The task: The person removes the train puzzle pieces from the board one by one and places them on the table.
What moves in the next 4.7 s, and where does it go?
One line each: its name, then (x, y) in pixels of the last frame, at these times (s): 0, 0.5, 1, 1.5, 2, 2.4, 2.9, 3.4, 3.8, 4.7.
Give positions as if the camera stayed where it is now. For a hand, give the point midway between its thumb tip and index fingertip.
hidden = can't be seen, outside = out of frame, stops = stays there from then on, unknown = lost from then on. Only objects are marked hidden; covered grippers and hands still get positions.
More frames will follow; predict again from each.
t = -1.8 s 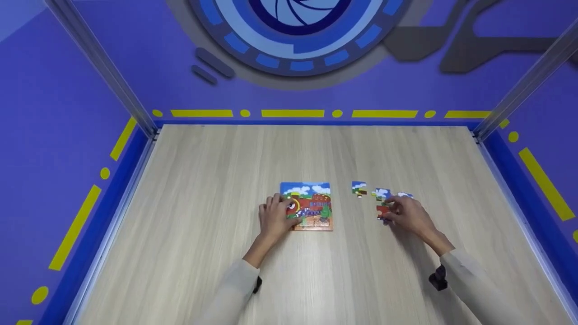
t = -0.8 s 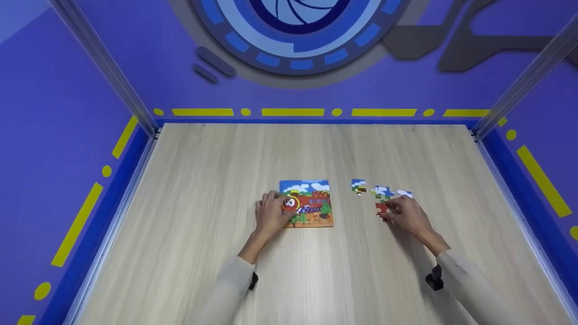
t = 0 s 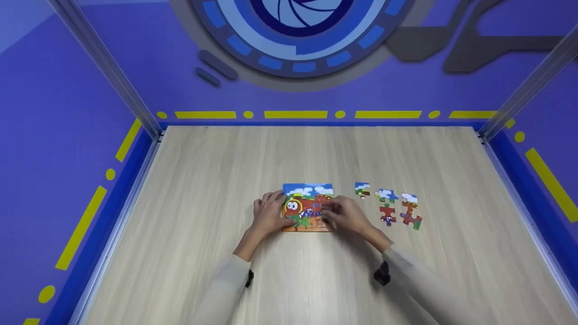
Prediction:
train face puzzle piece: (293, 207) (293, 207) (294, 206) (294, 206) (297, 205) (308, 203) (322, 203) (339, 199) (352, 201) (363, 207)
right hand: (326, 213) (302, 206) (302, 207) (302, 207) (306, 206) (316, 204) (329, 204) (347, 200) (360, 201) (370, 207)

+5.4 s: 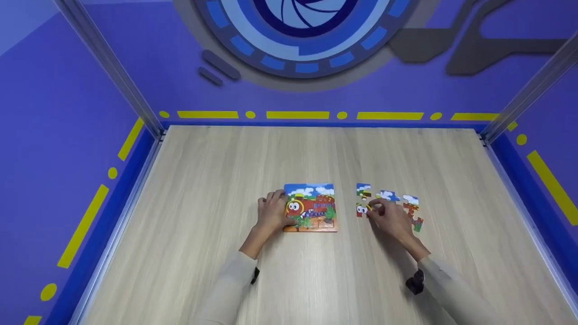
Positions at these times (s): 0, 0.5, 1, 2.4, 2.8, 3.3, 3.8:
right hand: (371, 211) (353, 216) (332, 221) (325, 217) stops

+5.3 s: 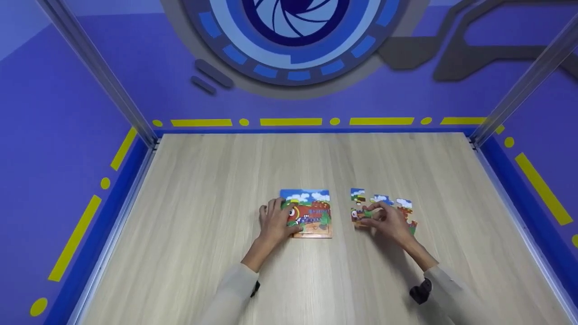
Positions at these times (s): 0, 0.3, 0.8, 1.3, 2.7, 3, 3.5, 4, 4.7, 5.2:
cactus and rock corner puzzle piece: (366, 216) (379, 218) (395, 223) (400, 236) (407, 245) stops
right hand: (368, 220) (380, 221) (397, 227) (405, 237) (411, 246) (402, 239) (352, 230) (310, 227) stops

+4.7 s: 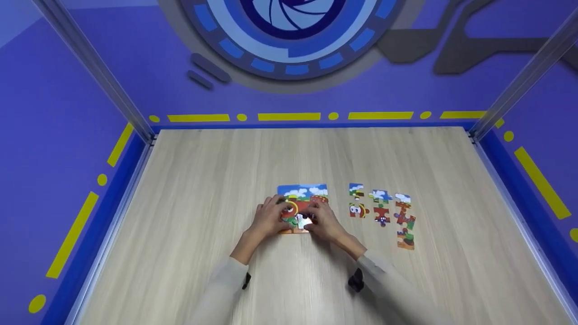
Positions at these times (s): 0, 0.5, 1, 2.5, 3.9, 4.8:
green and orange edge puzzle piece: (303, 222) (302, 223) (313, 221) (367, 230) (379, 235) (380, 235)
right hand: (305, 223) (306, 222) (312, 220) (370, 230) (382, 236) (385, 236)

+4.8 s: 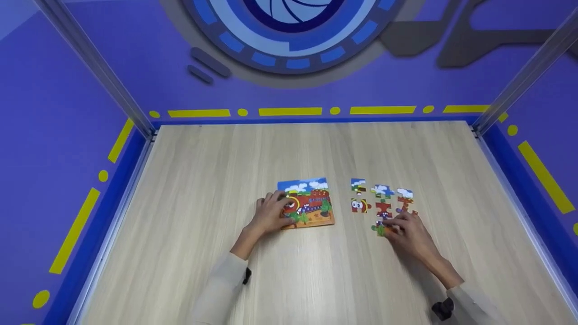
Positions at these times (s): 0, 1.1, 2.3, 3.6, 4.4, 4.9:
red and green corner puzzle piece: (290, 221) (290, 221) (292, 217) (292, 213) (292, 212) (302, 212)
right hand: (387, 231) (347, 221) (299, 215) (299, 215) (298, 213) (307, 209)

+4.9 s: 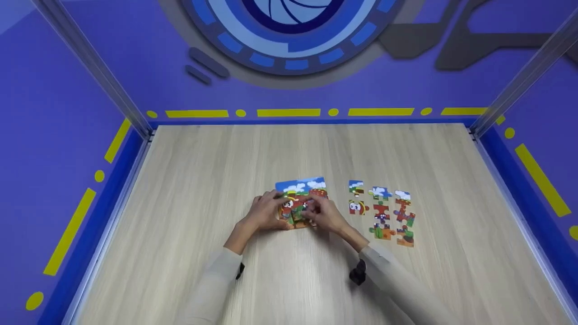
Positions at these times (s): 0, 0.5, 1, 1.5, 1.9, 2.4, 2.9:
red and green corner puzzle piece: (300, 214) (311, 216) (336, 221) (349, 225) (356, 227) stops
right hand: (305, 211) (317, 211) (342, 220) (355, 225) (362, 228) stops

